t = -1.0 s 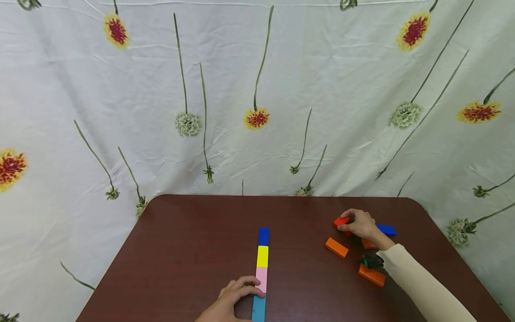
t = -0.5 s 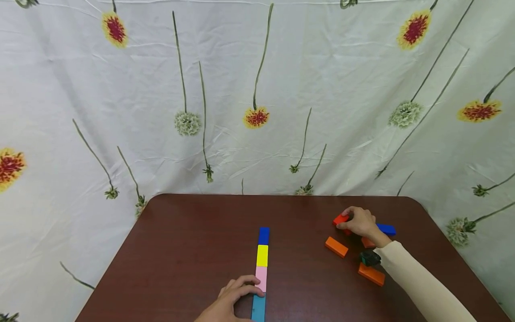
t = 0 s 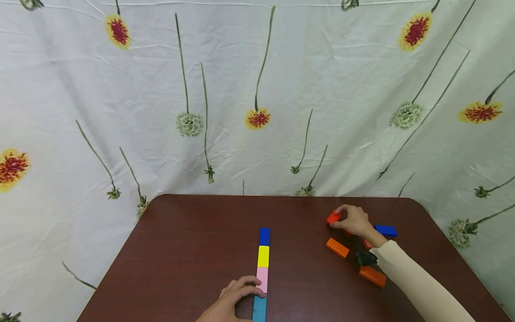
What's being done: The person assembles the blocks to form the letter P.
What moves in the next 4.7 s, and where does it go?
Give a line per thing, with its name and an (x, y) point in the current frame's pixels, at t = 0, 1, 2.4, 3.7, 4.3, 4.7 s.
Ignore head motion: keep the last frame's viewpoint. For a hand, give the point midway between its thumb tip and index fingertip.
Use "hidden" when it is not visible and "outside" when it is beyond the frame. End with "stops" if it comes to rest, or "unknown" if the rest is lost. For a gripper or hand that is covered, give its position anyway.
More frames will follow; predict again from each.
bright red-orange block: (334, 218) (307, 213) (274, 215) (266, 220) stops
right hand: (323, 219) (296, 215) (264, 216) (256, 220) (256, 220) (259, 216)

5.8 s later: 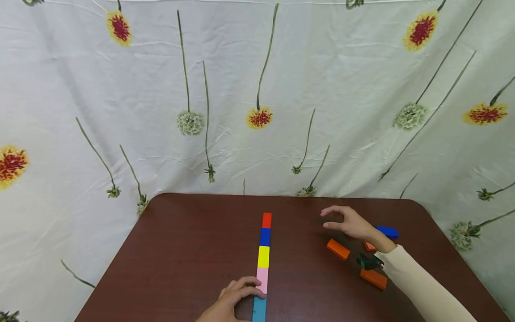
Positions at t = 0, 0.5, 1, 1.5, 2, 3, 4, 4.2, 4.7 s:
dark red block: (354, 230) (354, 230) (354, 230) (355, 230) (349, 226) (320, 217) (295, 216) (291, 217) (285, 218)
right hand: (312, 219) (334, 224) (342, 230) (340, 232) (336, 228) (307, 218) (282, 217) (278, 217) (273, 218)

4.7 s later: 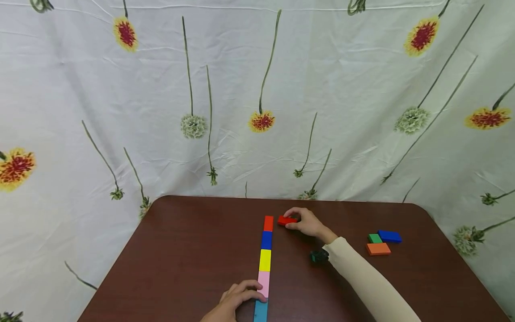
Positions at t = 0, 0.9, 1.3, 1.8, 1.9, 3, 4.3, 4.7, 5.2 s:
right hand: (275, 221) (273, 219) (272, 219) (271, 217) (273, 216) (323, 227) (329, 257) (328, 255) (321, 248)

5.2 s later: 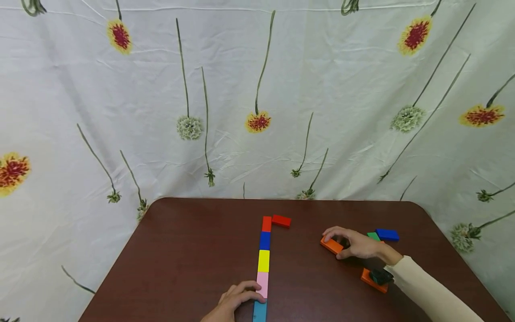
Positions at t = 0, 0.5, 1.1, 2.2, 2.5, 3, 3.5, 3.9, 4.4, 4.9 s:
orange block: (332, 246) (311, 232) (304, 228) (299, 224) stops
right hand: (319, 248) (298, 234) (292, 231) (281, 223) (278, 223) (278, 222) (290, 222) stops

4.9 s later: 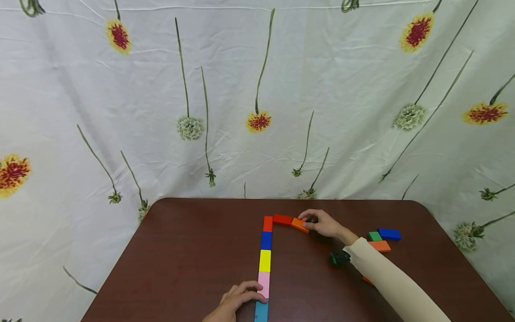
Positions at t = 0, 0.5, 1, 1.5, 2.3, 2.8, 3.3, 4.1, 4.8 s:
right hand: (290, 221) (281, 221) (280, 221) (280, 221) (286, 216) (307, 213) (336, 223) (366, 242) (364, 245)

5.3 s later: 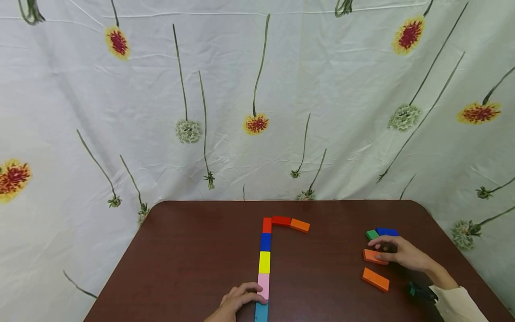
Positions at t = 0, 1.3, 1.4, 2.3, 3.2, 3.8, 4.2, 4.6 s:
salmon-orange block: (375, 257) (376, 261) (374, 260) (330, 239) (317, 238) stops
right hand: (362, 250) (366, 264) (364, 263) (318, 243) (307, 241) stops

